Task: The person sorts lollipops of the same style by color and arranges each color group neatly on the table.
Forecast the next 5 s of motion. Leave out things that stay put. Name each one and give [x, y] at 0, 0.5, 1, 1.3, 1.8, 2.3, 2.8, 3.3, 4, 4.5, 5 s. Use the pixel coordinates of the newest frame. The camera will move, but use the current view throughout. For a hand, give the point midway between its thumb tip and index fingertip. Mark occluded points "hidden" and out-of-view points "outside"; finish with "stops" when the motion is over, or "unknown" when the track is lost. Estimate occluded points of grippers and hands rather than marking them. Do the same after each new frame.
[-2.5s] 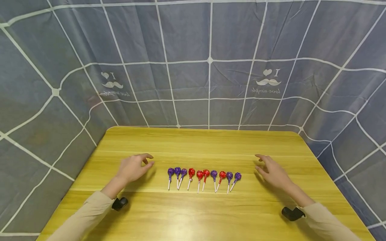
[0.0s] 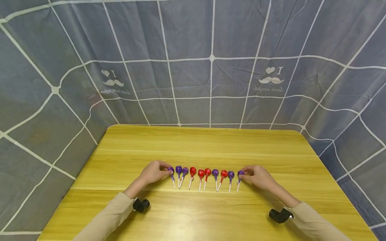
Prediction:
purple lollipop: [172, 173] [166, 170] [157, 160] [155, 153] [166, 139] [175, 137] [182, 134] [188, 131] [192, 131] stops
purple lollipop: [240, 176] [242, 172] [242, 165] [237, 158] [225, 145] [213, 138] [205, 134] [202, 131] [199, 131] stops
left hand: [170, 170] [164, 166] [156, 156] [154, 151] [165, 136] [174, 133] [180, 130] [186, 128] [190, 128] stops
right hand: [239, 175] [240, 170] [239, 162] [235, 156] [222, 143] [210, 136] [203, 132] [200, 129] [197, 128] stops

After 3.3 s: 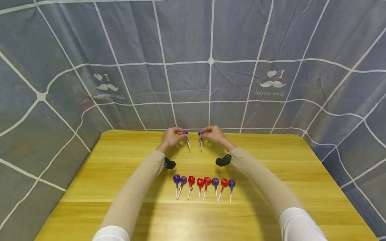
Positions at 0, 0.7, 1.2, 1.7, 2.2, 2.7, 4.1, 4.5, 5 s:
left hand: [184, 134] [188, 133] [189, 135] [189, 135] [189, 135] [188, 135] [172, 146] [171, 153] [172, 161]
right hand: [199, 134] [196, 133] [195, 135] [195, 136] [195, 136] [196, 136] [206, 147] [210, 155] [216, 163]

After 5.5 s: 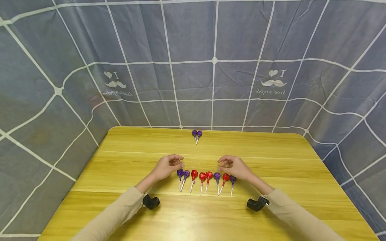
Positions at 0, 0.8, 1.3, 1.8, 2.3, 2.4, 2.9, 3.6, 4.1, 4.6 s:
red lollipop: [209, 177] [209, 177] [209, 177] [209, 177] [209, 177] [209, 177] [209, 177] [209, 176] [211, 175] [213, 170]
left hand: [182, 163] [193, 170] [194, 172] [195, 174] [195, 174] [194, 174] [194, 175] [194, 172] [195, 172] [195, 168]
right hand: [216, 167] [208, 173] [206, 175] [206, 176] [206, 176] [206, 176] [206, 176] [206, 176] [208, 173] [211, 169]

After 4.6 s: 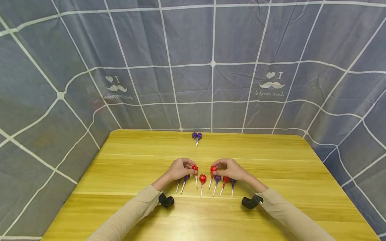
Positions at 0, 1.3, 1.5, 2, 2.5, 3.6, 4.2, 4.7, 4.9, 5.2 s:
red lollipop: [195, 171] [192, 155] [191, 154] [193, 151] [194, 151] stops
red lollipop: [213, 172] [206, 154] [204, 152] [201, 151] [200, 151] stops
left hand: [195, 170] [191, 154] [190, 152] [192, 149] [192, 149] [191, 150] [190, 150] [189, 151] [188, 151] [185, 152]
right hand: [211, 171] [204, 152] [202, 151] stops

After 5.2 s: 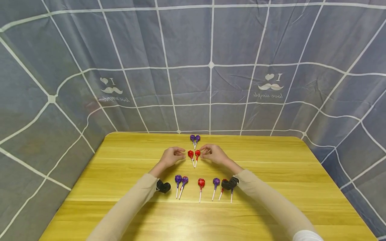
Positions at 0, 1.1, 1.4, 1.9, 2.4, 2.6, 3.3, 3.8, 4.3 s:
left hand: [183, 154] [175, 163] [175, 167] [175, 173] [176, 176] [176, 177] [176, 178] [177, 181] [178, 181]
right hand: [198, 154] [198, 164] [192, 169] [187, 175] [183, 178] [183, 179] stops

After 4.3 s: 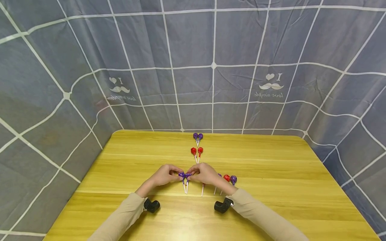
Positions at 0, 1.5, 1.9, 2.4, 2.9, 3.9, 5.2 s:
purple lollipop: [182, 177] [195, 169] [199, 164] [201, 157] [198, 148] [206, 138] [209, 137]
purple lollipop: [188, 177] [201, 169] [207, 164] [210, 158] [210, 151] [215, 138] [214, 137]
left hand: [181, 176] [193, 167] [198, 162] [200, 154] [197, 146] [204, 135] [208, 134]
right hand: [185, 177] [198, 167] [205, 161] [208, 156] [208, 148] [212, 135] [213, 135]

